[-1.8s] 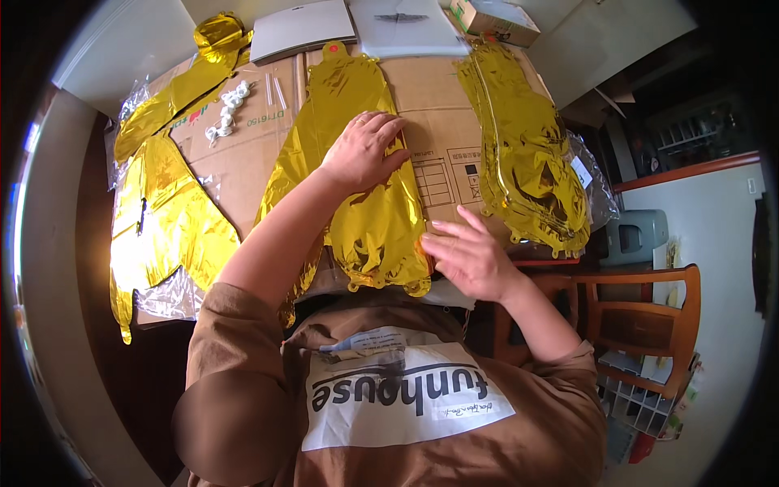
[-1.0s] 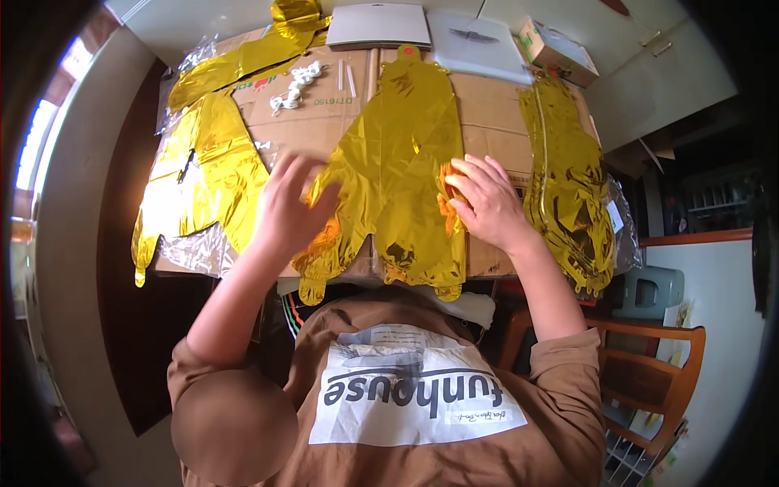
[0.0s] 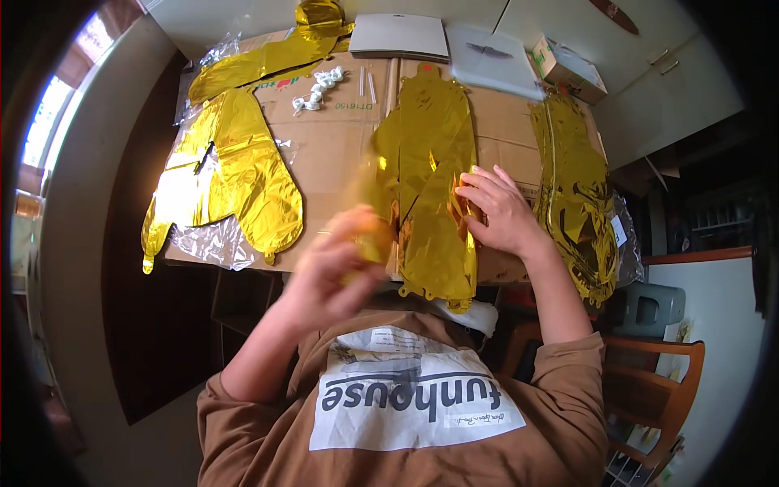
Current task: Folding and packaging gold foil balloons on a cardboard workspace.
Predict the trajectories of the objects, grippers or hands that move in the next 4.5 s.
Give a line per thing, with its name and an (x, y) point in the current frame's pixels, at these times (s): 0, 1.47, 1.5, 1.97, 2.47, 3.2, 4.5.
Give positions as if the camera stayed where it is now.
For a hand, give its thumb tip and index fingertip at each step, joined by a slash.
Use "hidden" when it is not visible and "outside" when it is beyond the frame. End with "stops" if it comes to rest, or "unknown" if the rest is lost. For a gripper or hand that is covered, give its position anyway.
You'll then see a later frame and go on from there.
left hand: (382, 279)/(374, 272) (427, 204)/(418, 148) (428, 204)/(418, 148) (415, 186)/(413, 142) unknown
right hand: (469, 217)/(462, 190) (467, 217)/(462, 191) (467, 216)/(462, 191) (439, 251)/(435, 229) (430, 243)/(425, 218) (401, 254)/(398, 218) (428, 198)/(421, 169)

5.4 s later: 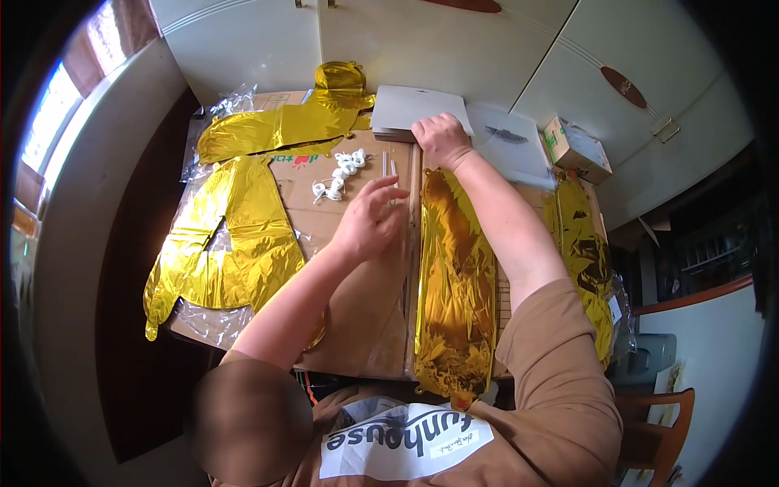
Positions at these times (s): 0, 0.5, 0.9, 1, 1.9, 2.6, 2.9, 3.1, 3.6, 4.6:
gold foil letter balloon: (456, 282) (456, 282) (456, 282) (456, 282) (454, 365) (480, 353) (566, 252) (490, 298) (464, 334) (477, 328)
printed FALL packaging card with white back: (419, 110) (465, 98) (471, 291) (461, 283) (468, 320) (485, 345) (531, 271) (469, 316) (462, 326) (470, 334)
left hand: (400, 207)/(403, 192) (378, 171)/(379, 162) (435, 290)/(441, 247) (434, 304)/(447, 280) (433, 334)/(450, 321) (449, 366)/(469, 347) (442, 313)/(451, 292) (410, 322)/(418, 305) (425, 357)/(427, 341) (425, 377)/(437, 362)
right hand: (423, 134)/(423, 134) (492, 127)/(495, 136) (481, 308)/(474, 304) (480, 318)/(466, 316) (470, 397)/(466, 389) (505, 371)/(507, 350) (568, 320)/(573, 321) (478, 357)/(487, 343) (505, 351)/(507, 328) (489, 380)/(502, 356)

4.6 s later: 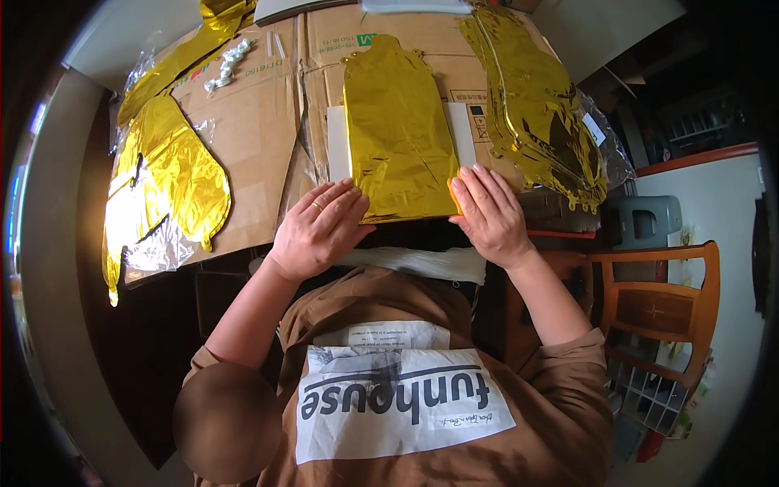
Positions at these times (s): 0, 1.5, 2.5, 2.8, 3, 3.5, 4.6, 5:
gold foil letter balloon: (397, 140) (385, 83) (397, 91) stops
printed FALL packaging card with white back: (402, 158) (389, 112) (395, 120) (395, 120) (395, 120) (395, 120) (392, 125) (433, 95)
left hand: (365, 227)/(365, 198) (331, 152)/(344, 142) (379, 165)/(381, 150) (357, 115)/(365, 102) (350, 76)/(354, 67) (422, 81)/(432, 75) (409, 148)/(372, 94) unknown
right hand: (452, 217)/(455, 179) (459, 143)/(452, 126) (383, 224)/(390, 169) (380, 228)/(387, 174) (380, 230)/(382, 175) (378, 231)/(385, 175) (446, 95)/(455, 77) (468, 62)/(468, 53)

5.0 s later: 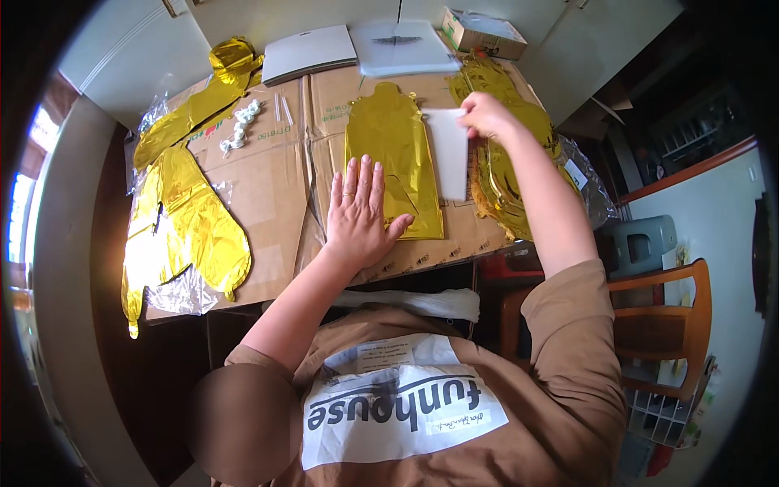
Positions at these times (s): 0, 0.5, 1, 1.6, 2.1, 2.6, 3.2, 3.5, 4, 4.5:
gold foil letter balloon: (392, 164) (392, 164) (398, 168) (411, 177) (411, 177) (411, 177) (411, 177) (412, 183) (402, 178) (406, 175)
printed FALL packaging card with white back: (428, 155) (531, 162) (434, 225) (404, 214) stops
right hand: (459, 122)/(460, 112) (592, 142)/(588, 136) (480, 181)/(475, 175) (433, 248)/(434, 214) (431, 285)/(435, 242) (430, 291)/(435, 246) (456, 269)/(456, 239) (460, 263)/(454, 244) (457, 246)/(455, 235) (459, 246)/(469, 236)

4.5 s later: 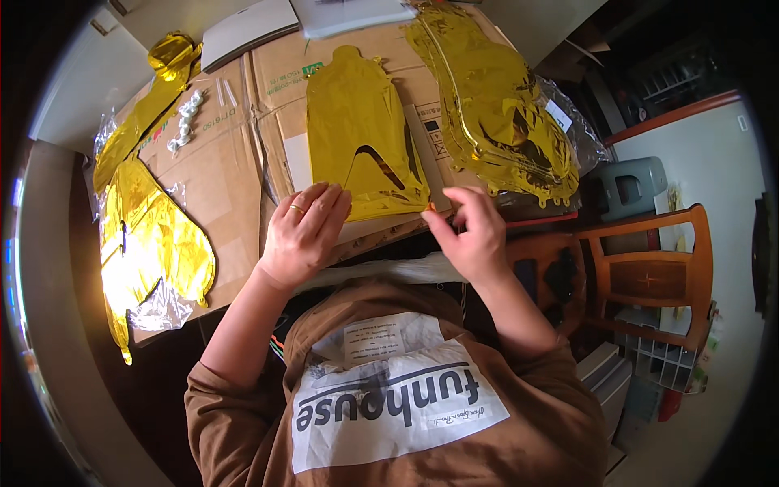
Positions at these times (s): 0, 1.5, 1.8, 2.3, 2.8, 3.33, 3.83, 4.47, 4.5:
gold foil letter balloon: (362, 136) (351, 134) (348, 134) (349, 132) (346, 133) (354, 134) stops
left hand: (339, 214)/(346, 191) (341, 217)/(349, 192) (336, 214)/(345, 188) (318, 220)/(328, 188) (319, 203)/(325, 183) (321, 211)/(329, 191) (329, 205)/(347, 186) (395, 195)/(412, 175) (396, 195)/(413, 175)
right hand: (434, 207)/(445, 195) (421, 182)/(422, 178) (416, 178)/(419, 179) (420, 176)/(424, 178) (420, 176)/(424, 176) (417, 182)/(419, 179) (417, 187)/(421, 178) (426, 194)/(428, 187) (427, 195)/(427, 187)

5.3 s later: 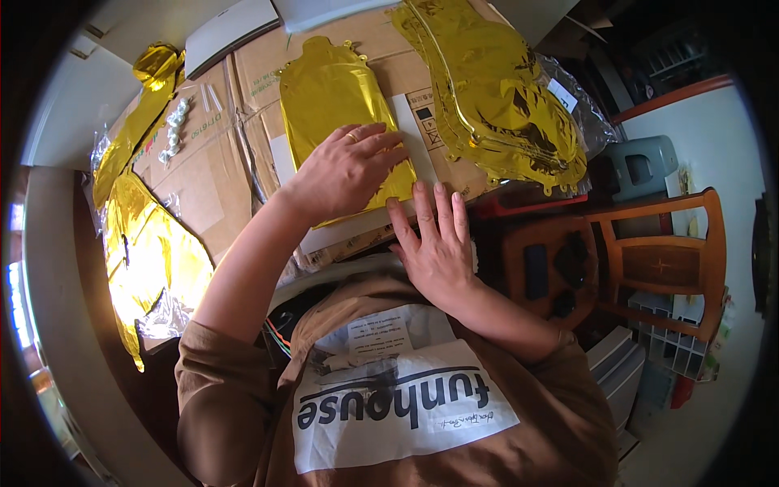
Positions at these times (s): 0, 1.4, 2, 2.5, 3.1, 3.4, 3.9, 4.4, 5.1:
left hand: (385, 170)/(402, 149) (370, 191)/(346, 139) (343, 183)/(301, 132) (353, 204)/(333, 151) (349, 198)/(320, 142) (387, 145)/(388, 112) (354, 89)/(363, 58) (325, 194)/(305, 138) (344, 216)/(318, 157)
right hand: (396, 245)/(394, 199) (367, 178)/(381, 120) (371, 173)/(383, 117) (372, 174)/(384, 118) (375, 182)/(381, 122) stops

